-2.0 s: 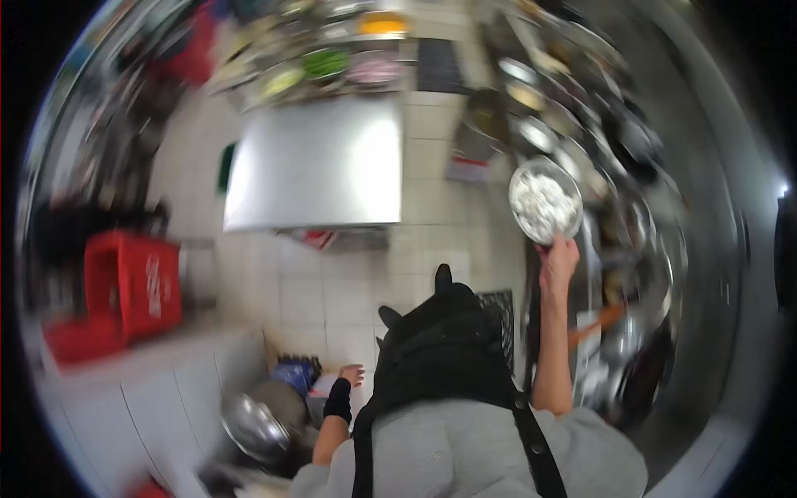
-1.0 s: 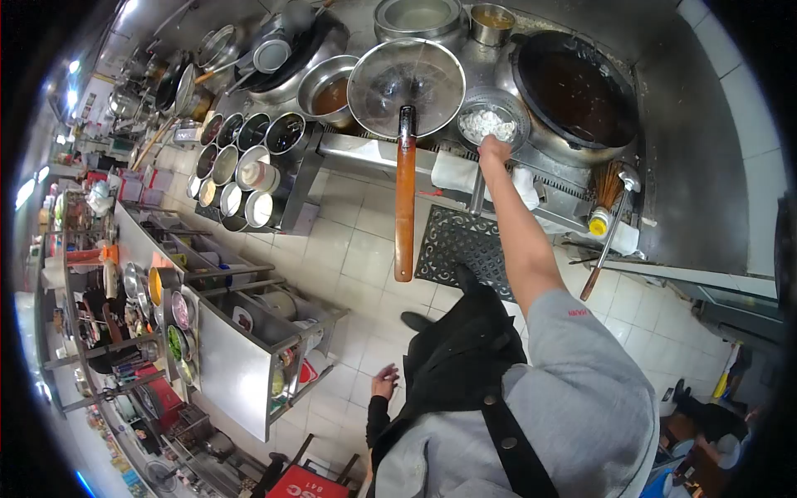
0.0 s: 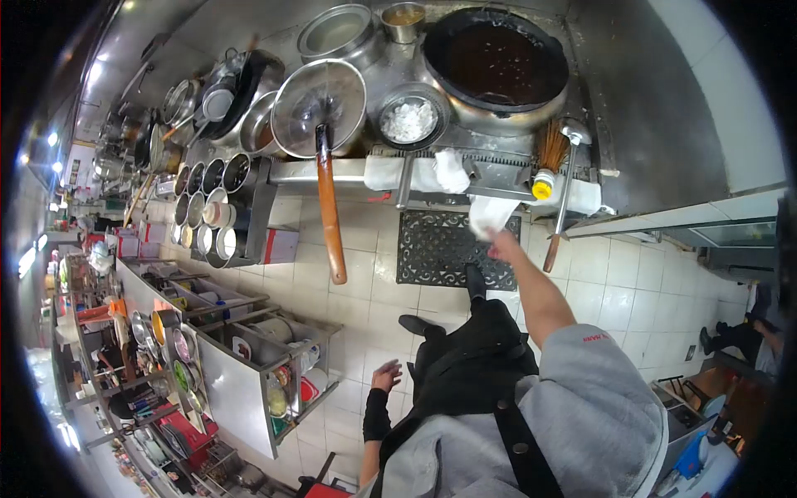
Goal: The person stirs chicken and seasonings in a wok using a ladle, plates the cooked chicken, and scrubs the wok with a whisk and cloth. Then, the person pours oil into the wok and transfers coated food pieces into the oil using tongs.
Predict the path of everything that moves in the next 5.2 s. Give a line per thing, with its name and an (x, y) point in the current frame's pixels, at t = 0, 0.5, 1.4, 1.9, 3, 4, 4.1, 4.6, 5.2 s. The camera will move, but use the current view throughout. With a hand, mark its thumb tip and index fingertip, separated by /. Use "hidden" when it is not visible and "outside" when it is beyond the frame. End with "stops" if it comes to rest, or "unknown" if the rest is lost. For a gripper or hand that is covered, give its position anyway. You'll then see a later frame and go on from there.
white cloth: (489, 217) (487, 236) (491, 205) stops
left hand: (396, 368)/(397, 360) (478, 281)/(475, 276) (442, 305)/(439, 300) (376, 344)/(381, 343) (314, 353)/(314, 352) (330, 351)/(329, 342) (342, 373)/(340, 361) (330, 415)/(332, 407) (306, 420)/(299, 410)
right hand: (486, 227)/(488, 235) (495, 290)/(497, 295) (463, 349)/(465, 349) (398, 379)/(397, 371) (299, 428)/(297, 427) (281, 423)/(270, 422) (294, 405)/(287, 403) (299, 386)/(302, 399) (290, 377)/(275, 391)

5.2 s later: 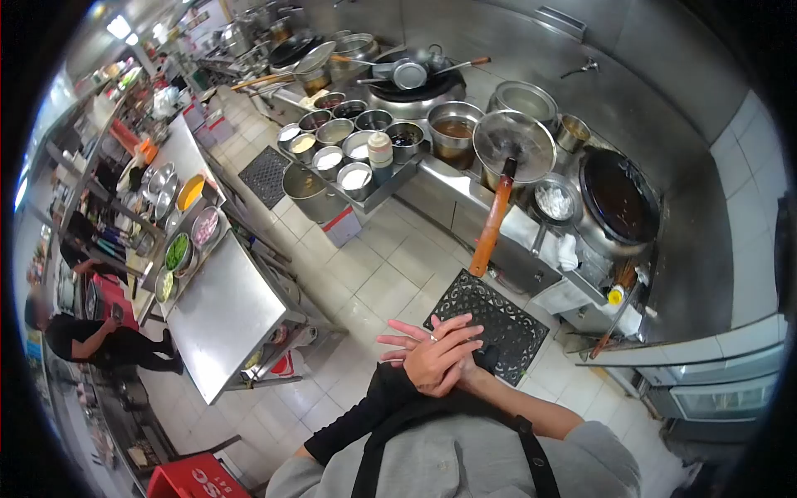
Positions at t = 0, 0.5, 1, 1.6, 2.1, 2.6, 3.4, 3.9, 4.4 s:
left hand: (460, 361)/(478, 342) (462, 342)/(457, 341) (451, 357)/(456, 351) (470, 367)/(459, 374) (470, 364)/(463, 371) (438, 359)/(435, 352) (378, 400)/(378, 396) (394, 393)/(389, 391) (420, 389)/(420, 386)
right hand: (443, 315)/(395, 324) (441, 330)/(399, 338) (429, 365)/(423, 360) (422, 371)/(422, 368) (429, 364)/(437, 363) (434, 371)/(432, 366) (497, 375)/(497, 376) (507, 368)/(509, 368) (514, 393)/(516, 391)

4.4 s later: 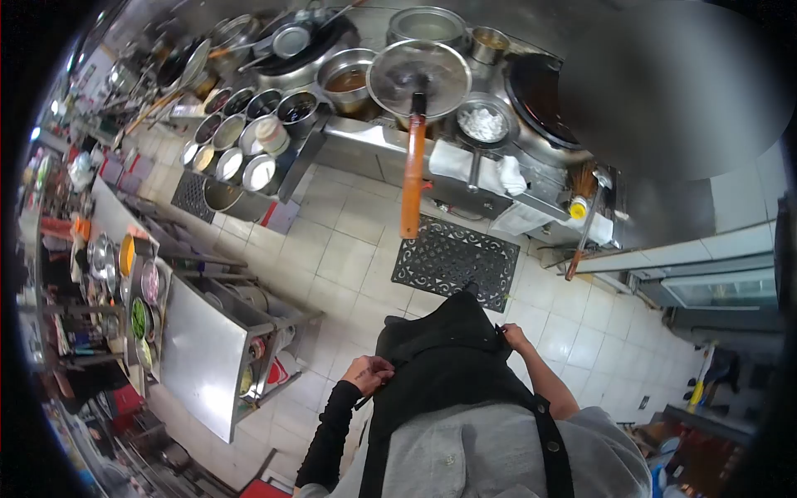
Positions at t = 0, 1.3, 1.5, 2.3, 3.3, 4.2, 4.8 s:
metal tongs: hidden (589, 259) (589, 259) (589, 259) (588, 273) (430, 278) (352, 295)
left hand: (390, 374)/(390, 371) (494, 277)/(501, 278) (479, 269)/(483, 273) (501, 284)/(502, 281) (493, 320)/(494, 306) (408, 290)/(428, 295) (345, 308)/(357, 308)
right hand: (496, 335)/(498, 331) (519, 377)/(521, 374) (489, 380)/(486, 381) (529, 342)/(530, 342) (577, 271)/(578, 273) (431, 320)/(434, 313) (385, 322)/(383, 312)

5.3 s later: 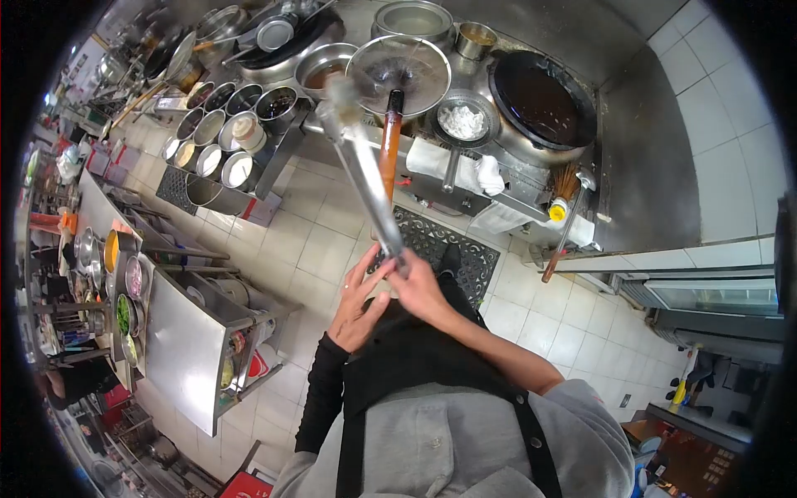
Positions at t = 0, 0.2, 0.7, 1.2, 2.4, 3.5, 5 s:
metal tongs: (365, 174) (416, 165) (513, 165) (523, 133) (543, 115) (519, 134) (538, 130)
white coated food piece: hidden hidden hidden (494, 103) (501, 79) hidden hidden
left hand: (387, 295)/(382, 259) (420, 292)/(419, 253) (443, 269)/(443, 244) (476, 226)/(473, 208) (448, 197)/(447, 183) (457, 209)/(456, 196) (462, 216)/(461, 203)
right hand: (386, 268)/(391, 262) (447, 249)/(443, 261) (537, 209)/(548, 212) (542, 165)/(549, 167) (568, 148)/(576, 154) (541, 162)/(549, 163) (562, 160)/(568, 163)

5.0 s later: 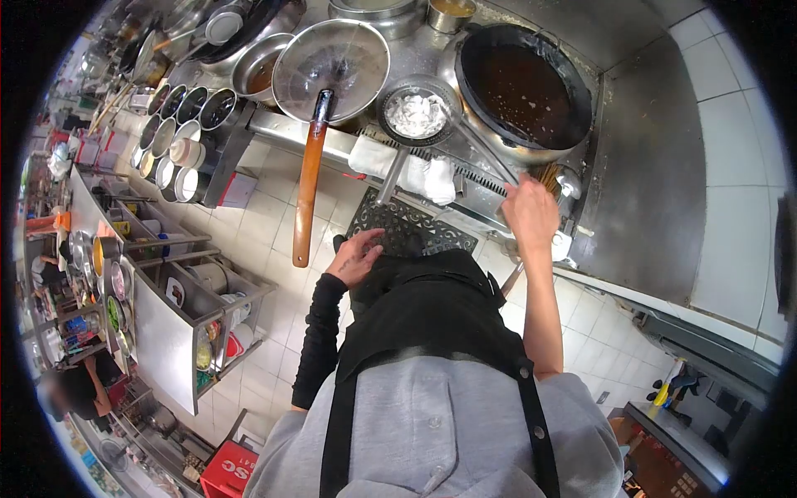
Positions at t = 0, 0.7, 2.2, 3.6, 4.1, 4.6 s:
metal tongs: (479, 147) (559, 120) (428, 148) (400, 144) (489, 200) (484, 204)
left hand: (379, 249)/(382, 231) (381, 258)/(383, 239) (294, 239)/(302, 226) (303, 235)/(310, 227) (302, 235)/(310, 231) (297, 242)/(298, 233)
right hand: (512, 188)/(522, 190) (574, 174)/(582, 184) (454, 189)/(464, 190) (414, 197)/(429, 205) (471, 254)/(482, 263) (484, 247)/(491, 253)

